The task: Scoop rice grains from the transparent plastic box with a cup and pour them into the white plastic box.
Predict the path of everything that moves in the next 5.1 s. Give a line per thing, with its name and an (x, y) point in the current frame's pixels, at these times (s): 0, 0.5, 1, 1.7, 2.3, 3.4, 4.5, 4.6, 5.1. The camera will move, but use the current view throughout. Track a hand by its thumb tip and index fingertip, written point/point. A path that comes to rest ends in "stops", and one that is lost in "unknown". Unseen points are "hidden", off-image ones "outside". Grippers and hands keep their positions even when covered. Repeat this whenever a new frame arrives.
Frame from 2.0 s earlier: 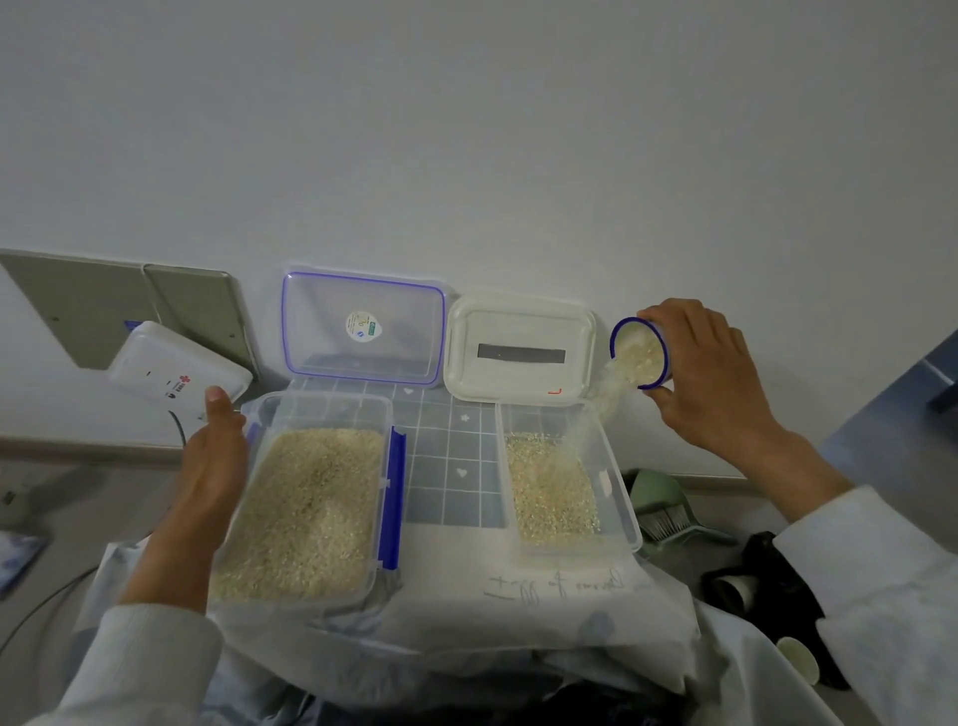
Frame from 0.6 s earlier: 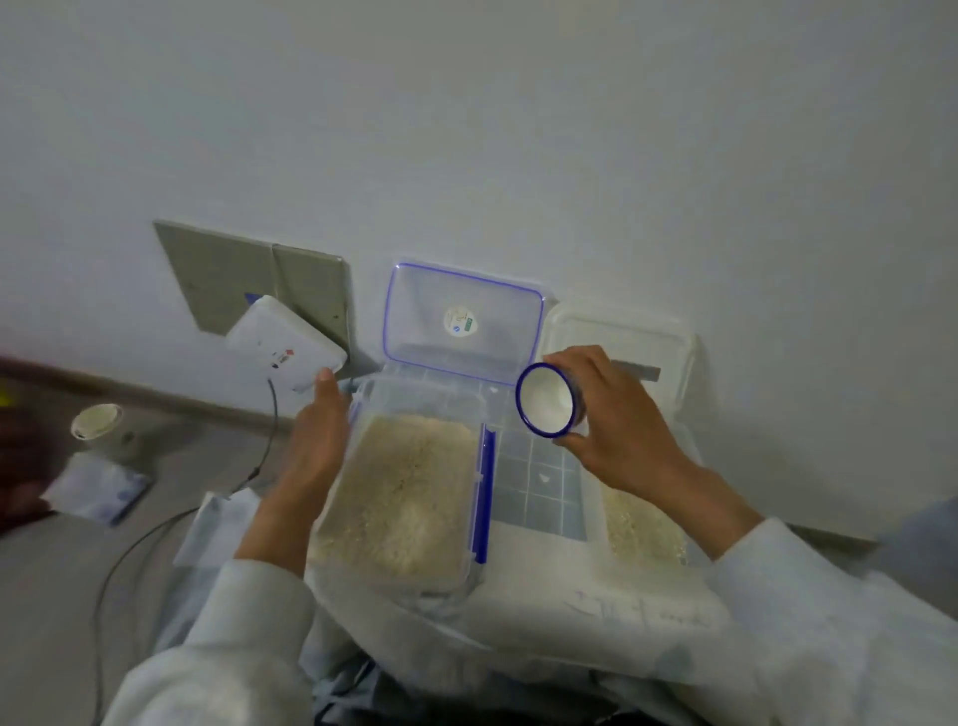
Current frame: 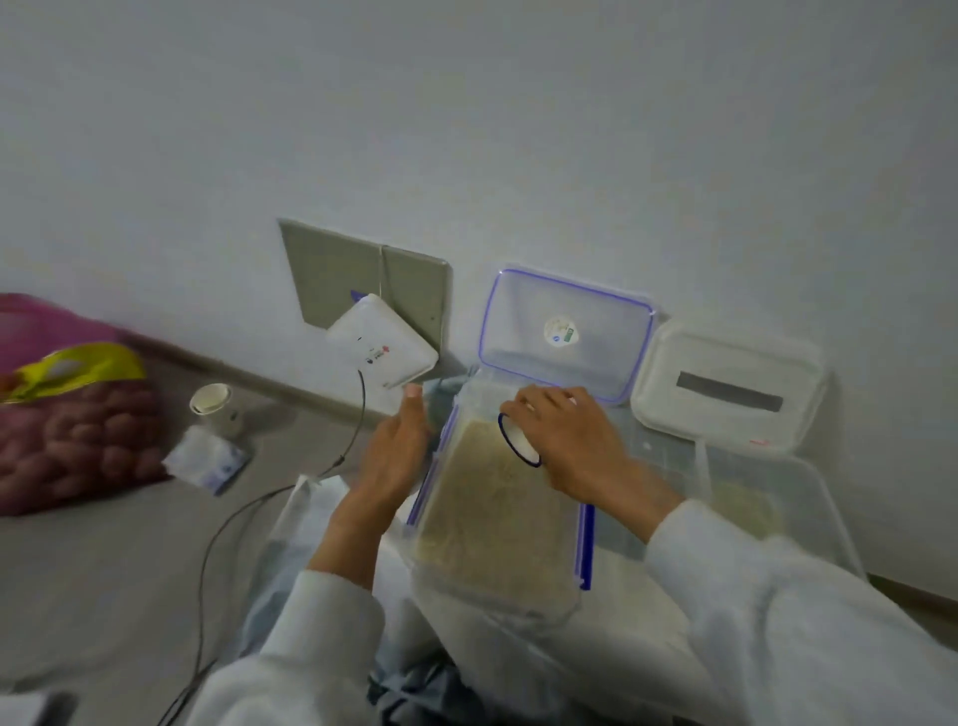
small white cup with blue rim: (522, 437) (483, 435) (478, 493) (480, 515) (514, 473) (877, 473) (941, 435) (945, 434) (922, 434)
left hand: (413, 381)/(446, 428) (417, 383)/(448, 422) (410, 378)/(447, 409) (415, 378)/(438, 403) (427, 377)/(455, 420) (512, 375)/(518, 423) (529, 377)/(546, 420) stops
right hand: (559, 455)/(513, 411) (507, 461)/(476, 428) (500, 516)/(450, 471) (480, 552)/(458, 473) (515, 524)/(512, 436) (846, 520)/(900, 443) (919, 479)/outside (926, 478)/outside (950, 469)/(946, 390)

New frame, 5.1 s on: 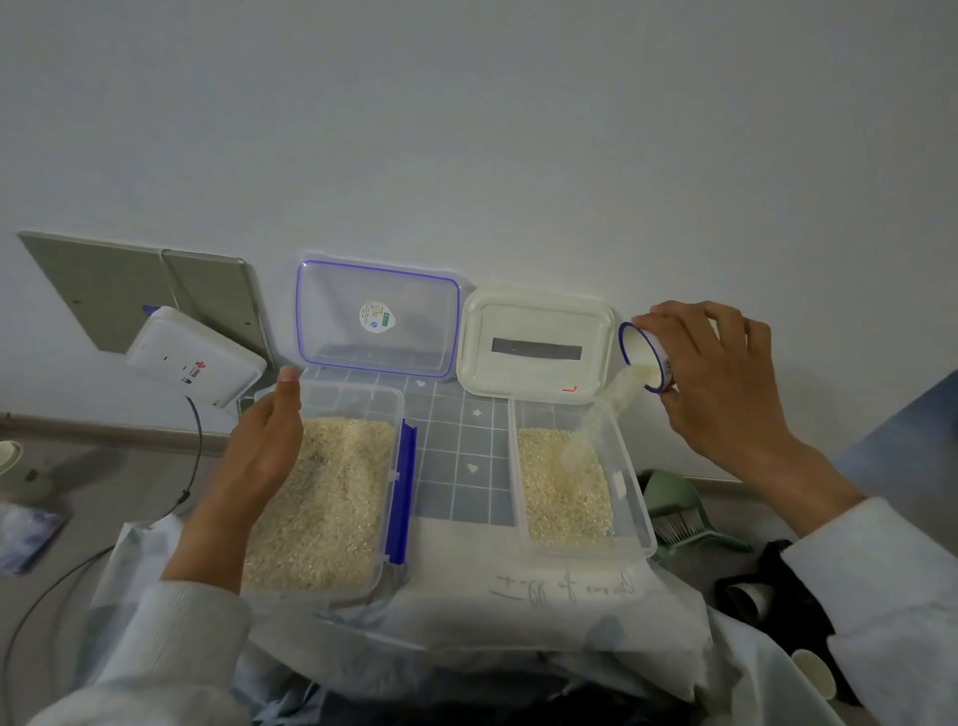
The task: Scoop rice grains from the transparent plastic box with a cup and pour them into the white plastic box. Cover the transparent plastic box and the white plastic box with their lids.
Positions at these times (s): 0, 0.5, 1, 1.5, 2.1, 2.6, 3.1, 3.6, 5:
small white cup with blue rim: (647, 358) (620, 373) (549, 381) (457, 398) (448, 412) stops
transparent lid with blue seal: (379, 317) (379, 317) (379, 317) (379, 317) (379, 317) (379, 317) (379, 317) (378, 316) (341, 264)
left hand: (288, 367)/(322, 408) (282, 366)/(319, 405) (253, 369)/(287, 390) (214, 374)/(259, 399) (215, 386)/(258, 408) (213, 378)/(256, 397) (243, 336)/(265, 359) (288, 314)/(290, 326) (240, 279)/(247, 272)
right hand: (668, 382)/(649, 318) (623, 409)/(623, 337) (525, 422)/(565, 336) (442, 434)/(465, 369) (428, 437)/(460, 391) (428, 432)/(462, 388) (438, 371)/(460, 338) (443, 336)/(462, 309) (431, 266)/(452, 231)

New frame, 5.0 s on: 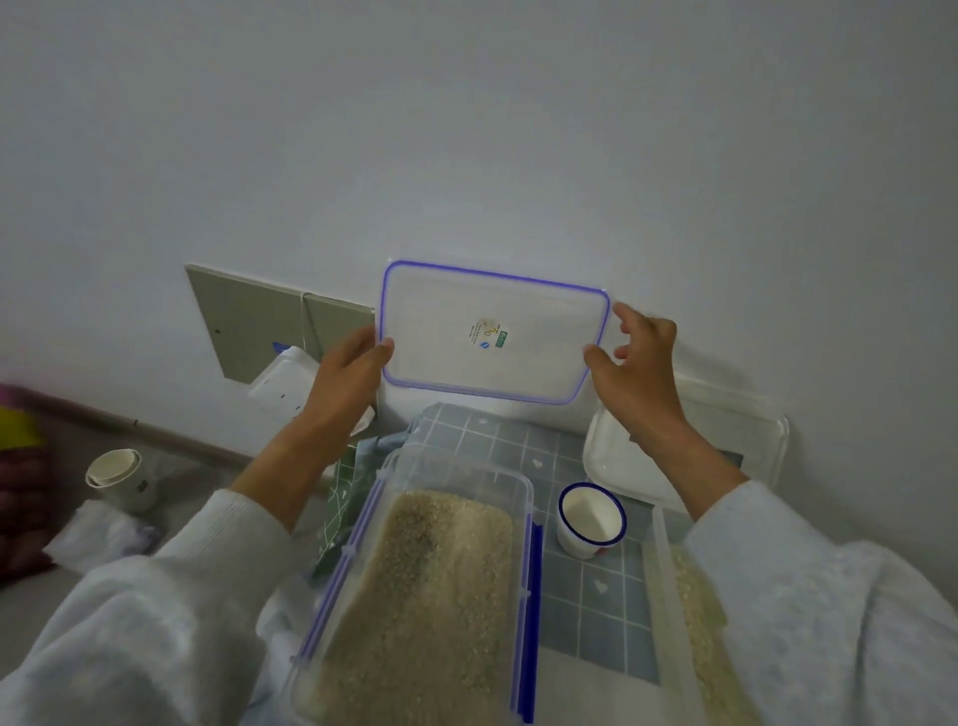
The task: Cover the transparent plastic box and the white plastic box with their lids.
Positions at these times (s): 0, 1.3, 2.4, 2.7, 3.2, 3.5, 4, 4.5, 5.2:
transparent lid with blue seal: (491, 332) (420, 561) (430, 579) stops
left hand: (387, 340)/(391, 330) (303, 701)/outside outside (261, 722)/(297, 710) (297, 528)/(301, 532) (356, 519)/(342, 546) (364, 554)/(378, 568) (362, 554)/(351, 568) (365, 551)/(353, 538)
right hand: (588, 344)/(614, 306) (460, 408)/(444, 403) (432, 486)/(433, 442) (440, 475)/(445, 432) (550, 552)/(563, 515) (536, 584)/(565, 540) (512, 611)/(524, 619) (517, 614)/(516, 604) (505, 618)/(509, 583)

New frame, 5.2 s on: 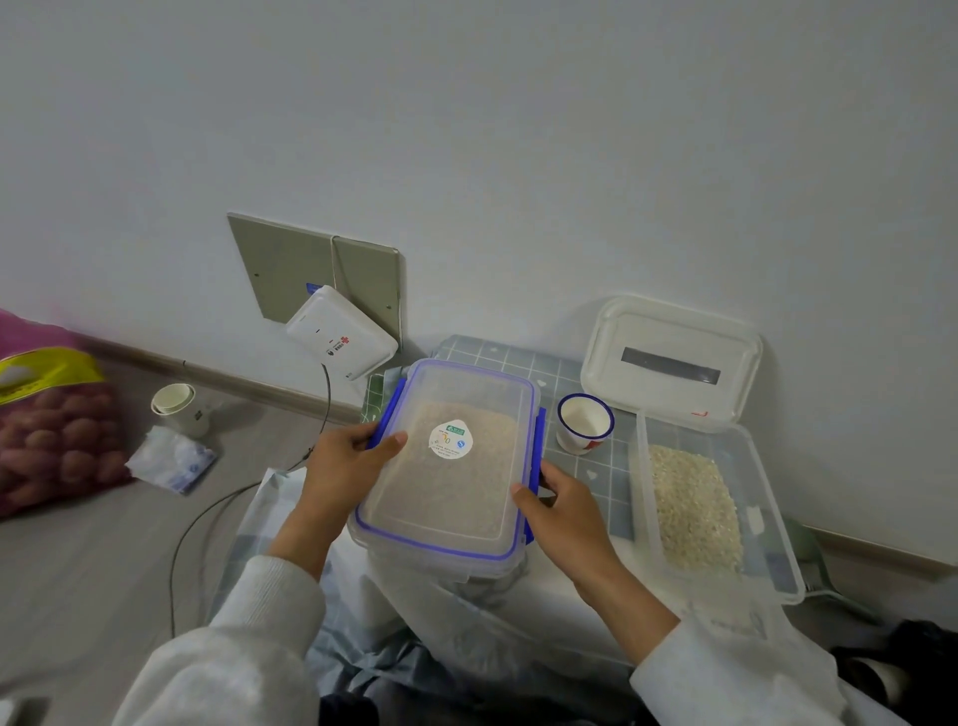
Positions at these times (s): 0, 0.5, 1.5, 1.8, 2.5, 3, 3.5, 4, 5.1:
left hand: (404, 433)/(393, 429) (402, 434)/(398, 429) (397, 429)/(399, 437) (402, 436)/(398, 431) (397, 445)/(392, 449) (396, 446)/(388, 445) (396, 440)/(387, 434) (397, 441)/(384, 431) (393, 397)/(404, 392)
right hand: (513, 480)/(516, 458) (512, 485)/(513, 478) (534, 477)/(513, 478) (525, 476)/(513, 453) (496, 486)/(521, 462) (496, 489)/(518, 464) (496, 486)/(503, 462) (495, 488)/(503, 463) (566, 459)/(563, 440)

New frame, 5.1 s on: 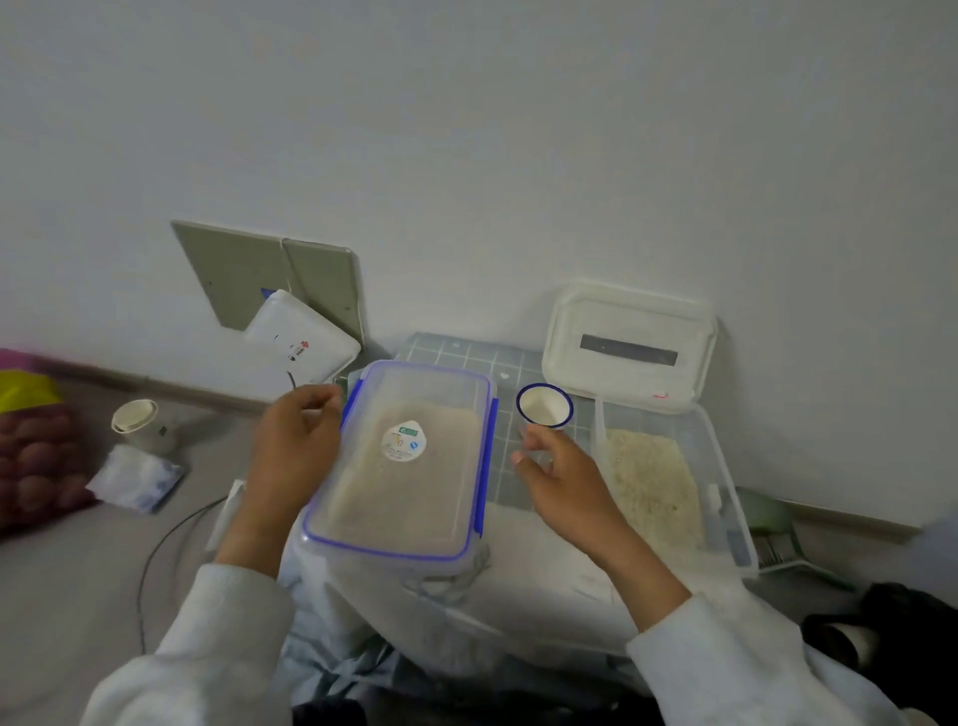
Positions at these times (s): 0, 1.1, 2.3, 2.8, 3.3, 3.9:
white lid with gray stripe: (629, 347) (635, 345) (687, 311) (741, 374) (706, 446) (654, 486)
left hand: (336, 398)/(348, 393) (570, 335)/(548, 318) (624, 267)/(610, 258) (699, 278)/(656, 278) (707, 355)/(678, 321) (676, 415)/(654, 383)
right hand: (517, 450)/(515, 431) (716, 370)/(723, 350) (764, 371)/(762, 347) (793, 502)/(779, 476) (738, 572)/(715, 562) (723, 583)/(693, 584)

